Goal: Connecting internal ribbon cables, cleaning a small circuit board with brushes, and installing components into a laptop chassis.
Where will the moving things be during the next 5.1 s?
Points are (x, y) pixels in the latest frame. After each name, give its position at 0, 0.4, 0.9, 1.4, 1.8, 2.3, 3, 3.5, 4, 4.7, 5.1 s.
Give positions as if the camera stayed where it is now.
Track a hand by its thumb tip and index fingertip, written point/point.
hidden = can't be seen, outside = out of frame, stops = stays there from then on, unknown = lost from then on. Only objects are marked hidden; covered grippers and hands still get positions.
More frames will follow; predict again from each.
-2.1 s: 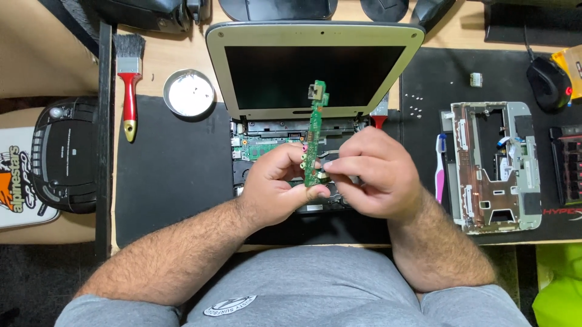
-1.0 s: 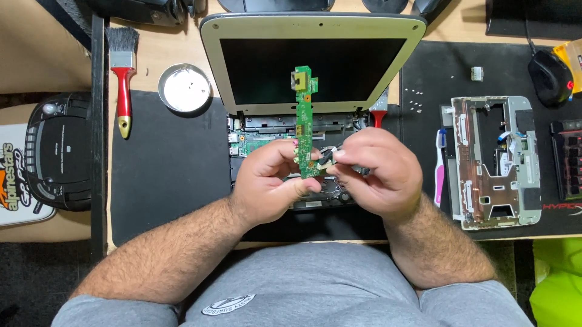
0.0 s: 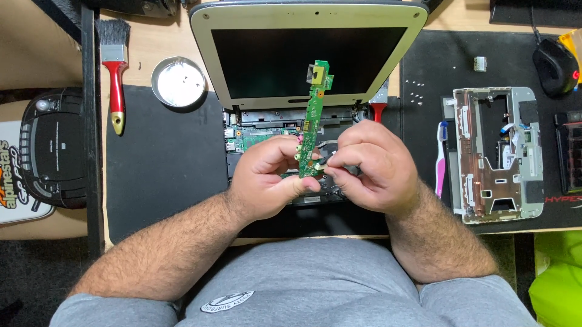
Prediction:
narrow green circuit board with ports: (313, 121) (307, 126) (305, 130) (313, 133) (318, 128) (314, 124) (310, 127) (306, 129) (316, 139) (352, 122) (342, 126)
left hand: (319, 186)/(316, 155) (326, 178)/(316, 156) (327, 183)/(316, 164) (326, 184)/(319, 167) (322, 180)/(317, 163) (320, 172)/(319, 158) (319, 173)/(317, 160) (326, 181)/(319, 166) (325, 186)/(315, 174) (320, 167)/(321, 150) (320, 166)/(321, 155)
right hand: (331, 165)/(330, 162) (325, 161)/(321, 166) (322, 164)/(318, 171) (321, 168)/(321, 173) (322, 163)/(319, 169) (323, 156)/(317, 160) (324, 157)/(318, 165) (318, 166)/(315, 169) (344, 175)/(344, 149) (348, 139)/(370, 102) (339, 144)/(353, 112)

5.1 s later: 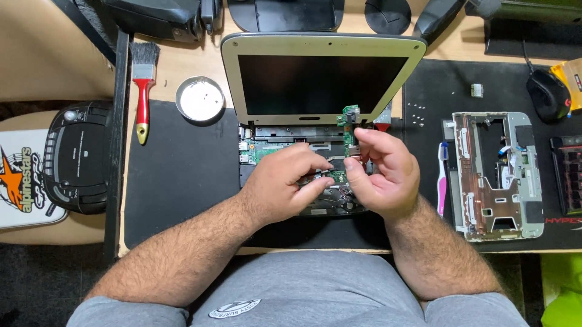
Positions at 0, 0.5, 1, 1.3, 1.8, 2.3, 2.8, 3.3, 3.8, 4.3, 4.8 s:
narrow green circuit board with ports: (351, 143) (347, 145) (329, 132) (337, 145) (335, 145) (329, 142) (330, 144) (334, 148) (352, 154) (341, 162) (347, 156)
left hand: (330, 179)/(331, 168) (337, 186)/(339, 161) (327, 175)/(327, 160) (328, 183)/(328, 168) (328, 183)/(327, 169) (323, 178)/(322, 164) (325, 181)/(323, 167) (326, 186)/(324, 170) (339, 193)/(335, 176) (328, 197)/(322, 185) (339, 191)/(332, 178)
right hand: (348, 159)/(361, 130) (346, 158)/(353, 134) (425, 137)/(443, 118) (392, 138)/(392, 136) (356, 172)/(360, 159) (339, 192)/(344, 188) (350, 189)/(353, 181) (353, 198)/(358, 193) (352, 200)/(358, 188) (354, 166)/(362, 134) (363, 156)/(368, 136)

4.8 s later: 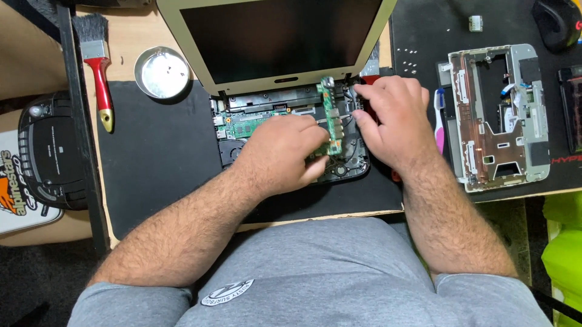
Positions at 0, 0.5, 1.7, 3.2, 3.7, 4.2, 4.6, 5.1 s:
narrow green circuit board with ports: (332, 118) (337, 120) (356, 122) stops
left hand: (328, 158)/(318, 145) (330, 161)/(327, 144) (345, 163)/(339, 150) (347, 162)/(336, 148) (346, 160)/(340, 150) (346, 159)/(339, 149) (333, 148)/(339, 145) (330, 149)/(338, 146)
right hand: (352, 116)/(356, 93) (327, 193)/(332, 168) (327, 209)/(333, 195) (354, 102)/(357, 96) (351, 99)/(345, 87) (355, 84)/(352, 85) (361, 85)/(359, 88) (359, 85)/(361, 88)

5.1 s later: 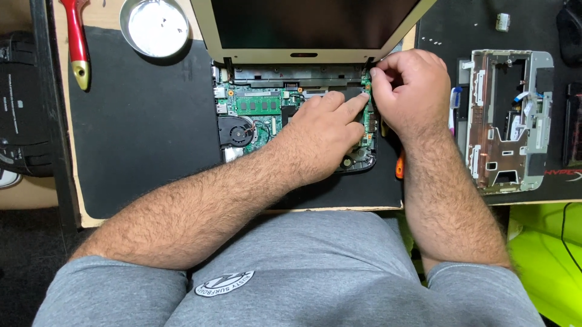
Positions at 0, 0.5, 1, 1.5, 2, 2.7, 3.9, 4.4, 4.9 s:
left hand: (339, 139)/(349, 136) (334, 140)/(352, 135) (344, 151)/(338, 130) (329, 140)/(328, 131) (319, 131)/(320, 128) (339, 149)/(342, 133) (343, 144)/(337, 134) (348, 137)/(340, 136) (338, 143)/(332, 136)
right hand: (380, 73)/(381, 76) (367, 86)/(384, 80) (364, 87)/(382, 93) (363, 87)/(383, 94) (364, 88)/(384, 94) (365, 89)/(383, 93) (364, 90)/(383, 94) (364, 89)/(383, 93) (385, 111)/(393, 109)

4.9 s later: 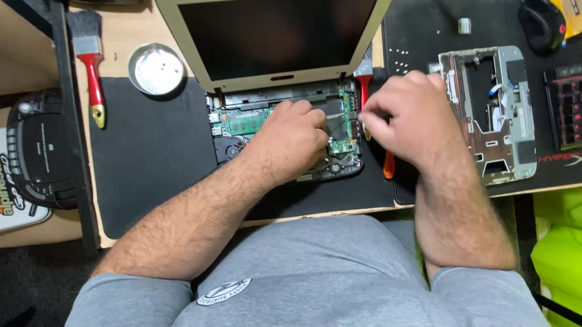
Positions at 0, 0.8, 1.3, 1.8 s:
right hand: (361, 117)/(369, 114) (347, 159)/(349, 160) (343, 158)/(351, 156) (352, 162)/(349, 159)

